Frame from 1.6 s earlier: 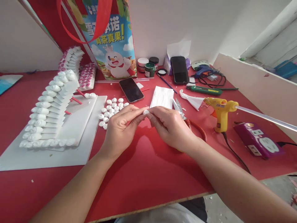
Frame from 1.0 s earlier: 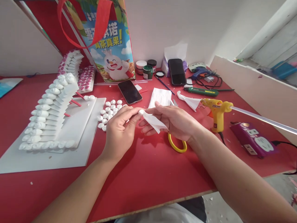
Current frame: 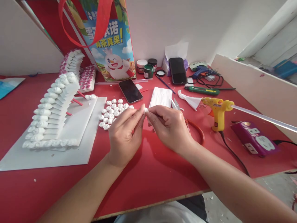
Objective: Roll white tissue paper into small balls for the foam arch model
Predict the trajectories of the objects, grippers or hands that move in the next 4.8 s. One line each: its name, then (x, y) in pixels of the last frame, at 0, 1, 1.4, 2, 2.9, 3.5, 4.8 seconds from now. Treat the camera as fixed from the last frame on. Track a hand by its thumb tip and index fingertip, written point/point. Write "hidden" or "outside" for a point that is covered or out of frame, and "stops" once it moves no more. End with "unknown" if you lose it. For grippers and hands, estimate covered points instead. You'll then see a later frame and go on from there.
white tissue paper piece: (146, 111) (151, 119) (146, 114) (146, 111) (145, 115) (151, 120) (143, 111)
left hand: (143, 115)/(152, 108) (141, 112)/(146, 111) (141, 113)/(144, 109) (142, 114)/(150, 105) (146, 116)/(154, 113) (143, 114)/(149, 111) (145, 113)/(152, 111)
right hand: (147, 113)/(147, 122) (150, 107)/(145, 117) (141, 113)/(140, 119) (142, 108)/(148, 119) (142, 116)/(147, 122) (149, 108)/(147, 119) (144, 110)/(150, 126)

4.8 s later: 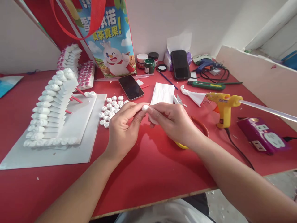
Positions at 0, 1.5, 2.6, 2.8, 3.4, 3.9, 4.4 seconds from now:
white tissue paper piece: (146, 108) (146, 107) (149, 114) (146, 110) (147, 109) (149, 118) (150, 116)
left hand: (148, 111)/(154, 108) (146, 110)/(152, 105) (146, 110)/(151, 105) (147, 110)/(150, 105) (146, 112)/(154, 104) (150, 119)/(157, 115) (145, 112)/(154, 109)
right hand: (146, 107)/(153, 123) (147, 112)/(151, 126) (149, 104)/(149, 123) (145, 112)/(153, 122) (147, 112)/(157, 126) (149, 119)/(158, 129) (151, 108)/(144, 116)

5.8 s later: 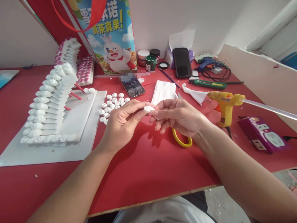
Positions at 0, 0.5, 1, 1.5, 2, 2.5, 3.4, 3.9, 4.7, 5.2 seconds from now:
left hand: (149, 110)/(157, 107) (150, 109)/(156, 104) (150, 111)/(152, 105) (153, 113)/(151, 109) (150, 113)/(149, 107) (149, 113)/(149, 107) (149, 113)/(149, 106) (152, 116)/(152, 108) (152, 113)/(152, 110) (152, 113)/(151, 109)
right hand: (151, 113)/(155, 114) (151, 108)/(157, 113) (153, 111)/(151, 115) (154, 112)/(152, 116) (152, 98)/(152, 112) (147, 111)/(152, 115) (145, 108)/(152, 116) (145, 114)/(154, 117) (155, 115)/(155, 120) (152, 119)/(152, 119)

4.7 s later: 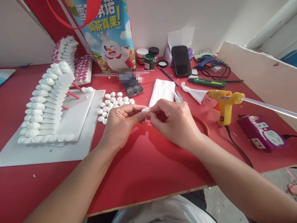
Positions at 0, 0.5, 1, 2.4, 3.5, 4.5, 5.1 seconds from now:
white tissue paper piece: (146, 111) (148, 112) (136, 106) (147, 111) (140, 104) stops
yellow hot glue gun: (226, 102) (226, 102) (226, 102) (227, 101) (189, 92) (178, 105) (186, 99)
left hand: (150, 112)/(150, 109) (150, 112)/(149, 108) (143, 106)/(141, 108) (149, 109)/(148, 108) (142, 104)/(139, 103) (143, 104)/(141, 109) (143, 104)/(141, 104)
right hand: (153, 114)/(153, 119) (150, 118)/(150, 118) (143, 120)/(151, 111) (222, 113)/(230, 120) (178, 103)/(175, 105) (168, 112)/(173, 125) (174, 108)/(180, 121)

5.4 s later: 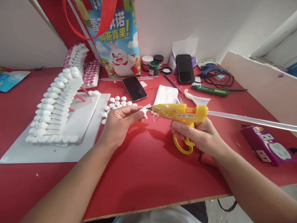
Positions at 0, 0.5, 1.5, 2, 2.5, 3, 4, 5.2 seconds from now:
white tissue paper piece: (145, 111) (145, 111) (145, 110) (144, 110) (145, 111) (146, 113) (151, 117) (155, 122)
yellow hot glue gun: (183, 116) (180, 117) (179, 117) (186, 113) (181, 115) (223, 101) (230, 109) (230, 109)
left hand: (147, 111)/(144, 108) (147, 112)/(145, 109) (147, 110)/(144, 107) (146, 110)/(143, 107) (147, 112)/(144, 108) (149, 114)/(146, 109) (154, 117)/(153, 113) (160, 124)/(161, 121)
right hand: (172, 122)/(180, 134) (169, 124)/(177, 134) (168, 124)/(176, 133) (174, 119)/(182, 129) (171, 121)/(179, 131) (207, 105)/(206, 115) (227, 137)/(226, 146) (161, 118)/(162, 121)

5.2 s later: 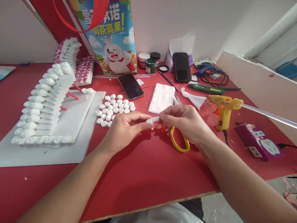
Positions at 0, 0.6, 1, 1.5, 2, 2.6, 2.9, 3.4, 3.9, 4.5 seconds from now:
white tissue paper piece: (152, 121) (150, 120) (150, 120) (149, 117) (147, 116) (145, 115) (144, 115) (143, 116) (144, 116) (144, 114)
left hand: (157, 122)/(158, 120) (156, 121)/(155, 117) (155, 119)/(153, 117) (153, 119)/(154, 117) (152, 118)/(150, 115) (151, 117)/(147, 116) (152, 116)/(146, 116) (154, 117)/(146, 118) (150, 117)/(144, 118) (150, 116)/(145, 113)
right hand: (158, 117)/(159, 119) (159, 119)/(155, 121) (159, 120)/(155, 123) (159, 119)/(155, 122) (158, 116)/(150, 119) (163, 122)/(147, 118) (166, 127)/(146, 119) (166, 129)/(145, 122) (167, 128)/(146, 124) (160, 123)/(137, 113)

